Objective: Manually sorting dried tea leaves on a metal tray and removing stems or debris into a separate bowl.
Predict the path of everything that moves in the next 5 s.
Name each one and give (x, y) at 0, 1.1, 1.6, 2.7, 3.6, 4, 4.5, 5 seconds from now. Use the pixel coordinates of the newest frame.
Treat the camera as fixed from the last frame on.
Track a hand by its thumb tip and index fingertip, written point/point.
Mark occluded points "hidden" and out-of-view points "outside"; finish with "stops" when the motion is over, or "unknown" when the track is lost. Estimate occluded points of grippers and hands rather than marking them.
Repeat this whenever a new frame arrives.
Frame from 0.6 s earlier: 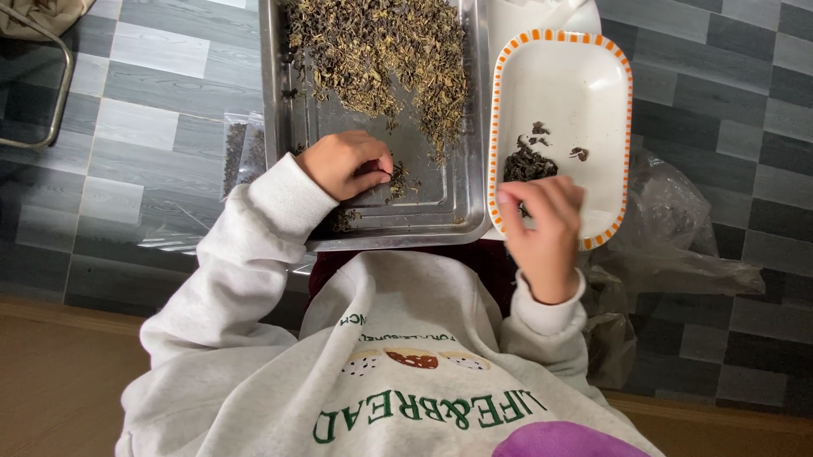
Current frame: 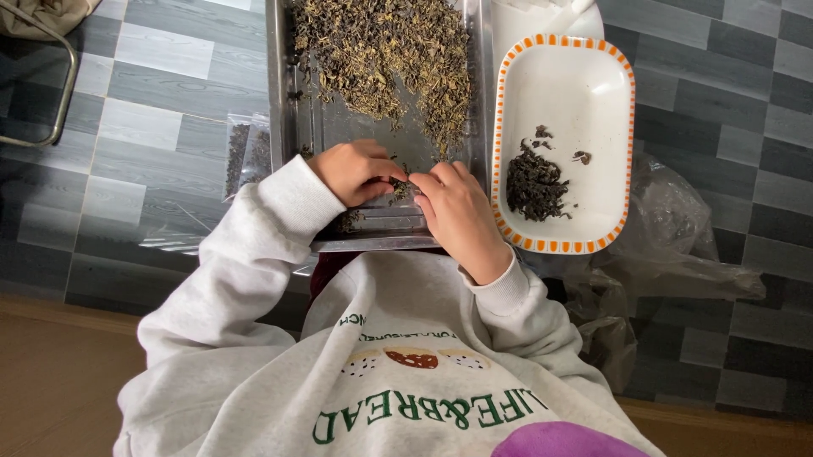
dark tea leaf piece: hidden (399, 179) (398, 184) (397, 161) (546, 180) hidden hidden hidden
dark tea leaf piece: hidden hidden hidden hidden hidden hidden (388, 169) (401, 184)
left hand: (394, 187)/(396, 177) (397, 184)/(399, 172) (399, 183)/(394, 176) (401, 166)/(396, 159) (537, 183)/(546, 181) (470, 149)/(476, 141) (387, 177)/(384, 165) (403, 185)/(398, 180)
right hand: (420, 197)/(414, 182) (417, 203)/(410, 195) (417, 200)/(413, 192) (411, 197)/(413, 201) (581, 205)/(579, 195) (581, 216)/(580, 212) (577, 220)/(575, 219) (575, 220)/(572, 220)

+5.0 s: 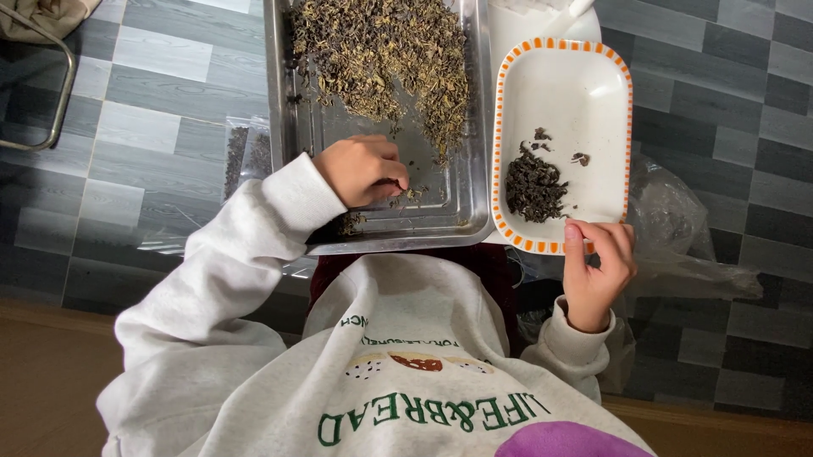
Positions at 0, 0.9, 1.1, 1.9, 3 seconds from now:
small clump of tea leaves and stems: (409, 196) hidden hidden (405, 203) (346, 228)
dark tea leaf piece: (399, 188) (560, 179) hidden hidden hidden
left hand: (401, 188)/(396, 183) (559, 182)/(563, 172) (538, 162)/(541, 158) (427, 194)/(426, 190) (360, 223)/(363, 189)

